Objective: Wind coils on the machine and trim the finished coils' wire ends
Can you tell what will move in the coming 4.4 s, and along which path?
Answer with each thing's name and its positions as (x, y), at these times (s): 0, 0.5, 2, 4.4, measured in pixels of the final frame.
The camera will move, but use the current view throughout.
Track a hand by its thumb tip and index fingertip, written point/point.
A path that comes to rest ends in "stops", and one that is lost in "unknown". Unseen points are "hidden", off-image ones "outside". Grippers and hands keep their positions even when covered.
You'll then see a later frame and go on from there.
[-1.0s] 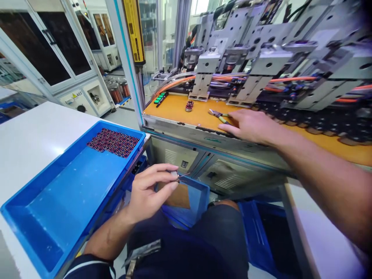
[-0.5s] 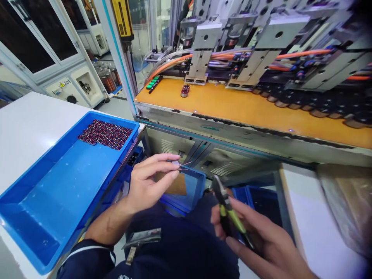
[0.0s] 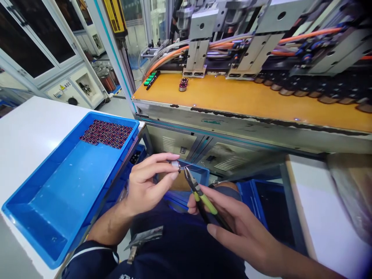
small round wound coil: (175, 165) (176, 165) (174, 174) (91, 146)
left hand: (175, 176)/(181, 170) (176, 176)/(182, 170) (173, 184)/(163, 172) (100, 139)/(95, 135)
right hand: (207, 224)/(196, 186) (206, 218)/(192, 186) (214, 226)/(199, 189) unknown

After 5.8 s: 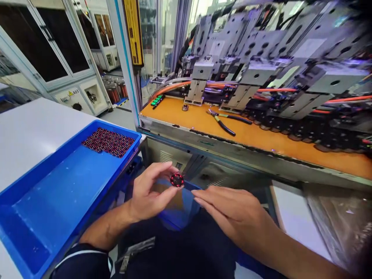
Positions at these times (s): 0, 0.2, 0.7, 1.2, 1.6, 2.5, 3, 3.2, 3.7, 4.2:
small round coil with red windings: (177, 180) (173, 175) (186, 186) (192, 191) (197, 196) (198, 211) (193, 204) (194, 206) (192, 209) (191, 209)
left hand: (179, 188)/(172, 162) (180, 187)/(167, 157) (188, 197)/(179, 163) (193, 205)/(195, 178) (198, 215)/(206, 190) (198, 222)/(203, 204) (194, 220)/(199, 196) (195, 224)/(200, 200) (194, 238)/(199, 199) (195, 240)/(199, 200)
right hand: (202, 199)/(191, 199) (207, 220)/(187, 213) (194, 187)/(196, 197) (208, 193)/(207, 202) (200, 189)/(208, 203) (194, 196)/(195, 194) (198, 198)/(202, 207) (199, 200)/(204, 214) (201, 205)/(206, 220) (201, 214)/(206, 227)

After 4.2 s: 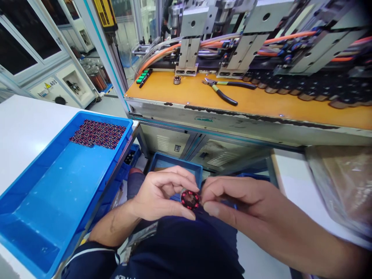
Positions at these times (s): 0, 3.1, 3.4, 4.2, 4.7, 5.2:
small round coil with red windings: (190, 199) (179, 191) (189, 199) (184, 188) (178, 178) (182, 176)
left hand: (197, 236)/(199, 191) (169, 215)/(165, 187) (175, 199)/(193, 193) (178, 201)/(186, 184) (184, 194)/(171, 176) (182, 193)/(178, 178)

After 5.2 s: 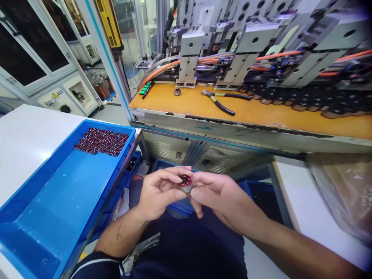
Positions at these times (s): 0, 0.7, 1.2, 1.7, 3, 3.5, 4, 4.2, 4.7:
wire cutters with green and black handles: (220, 99) (220, 99) (220, 99) (220, 99) (231, 134) (205, 206) (204, 208) (206, 208) (213, 207)
small round coil with red windings: (185, 183) (191, 187) (191, 186) (187, 186) (167, 168) (175, 173) (177, 177) stops
left hand: (187, 200)/(182, 185) (203, 202)/(198, 179) (197, 199)/(197, 182) (189, 194)/(197, 184) (169, 177)/(171, 170) (177, 183)/(180, 174) (178, 187)/(181, 177) (180, 188)/(184, 179) (178, 190)/(164, 177)
right hand: (187, 190)/(183, 193) (198, 194)/(197, 192) (200, 188)/(198, 193) (220, 194)/(216, 188) (227, 149)/(222, 130) (207, 222)/(195, 191) (206, 220)/(192, 189) (207, 220)/(194, 191) (220, 226)/(204, 192)

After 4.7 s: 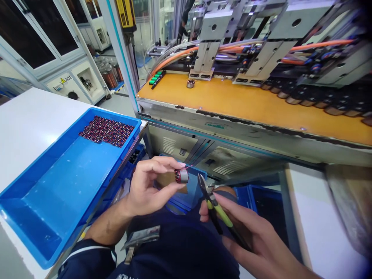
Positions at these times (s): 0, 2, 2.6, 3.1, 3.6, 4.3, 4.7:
wire cutters with green and black handles: (216, 209) hidden hidden (233, 95) (238, 89) (244, 97) (244, 97)
small round coil with red windings: (181, 175) (110, 180) (97, 149) hidden hidden hidden hidden
small round coil with copper windings: (191, 84) (191, 84) (191, 84) (191, 84) (187, 78) (189, 177) (187, 182)
left hand: (181, 189)/(169, 173) (108, 177)/(112, 172) (102, 146)/(99, 145) (117, 121)/(108, 110) (195, 72)/(187, 65) (187, 189)/(182, 157) (185, 194)/(177, 159)

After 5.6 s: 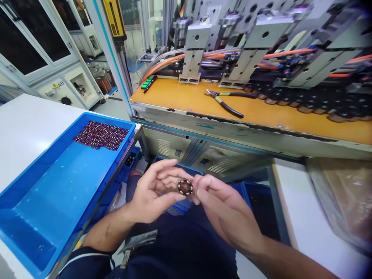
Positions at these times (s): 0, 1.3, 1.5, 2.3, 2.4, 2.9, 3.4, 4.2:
small round coil with copper windings: (185, 187) (196, 209) (190, 200) (186, 200) (185, 202) (183, 204) (187, 207) (195, 196)
left hand: (185, 200)/(181, 166) (197, 222)/(202, 202) (190, 214)/(195, 191) (187, 218)/(192, 189) (187, 221)/(193, 191) (188, 234)/(189, 198) (186, 227)/(193, 200) (199, 224)/(199, 182)
right hand: (198, 188)/(200, 199) (193, 201)/(191, 190) (188, 181)/(198, 189) (196, 195)/(199, 208) (196, 198)/(200, 210) (203, 217)/(206, 225) (200, 209)/(192, 209) (211, 197)/(206, 202)

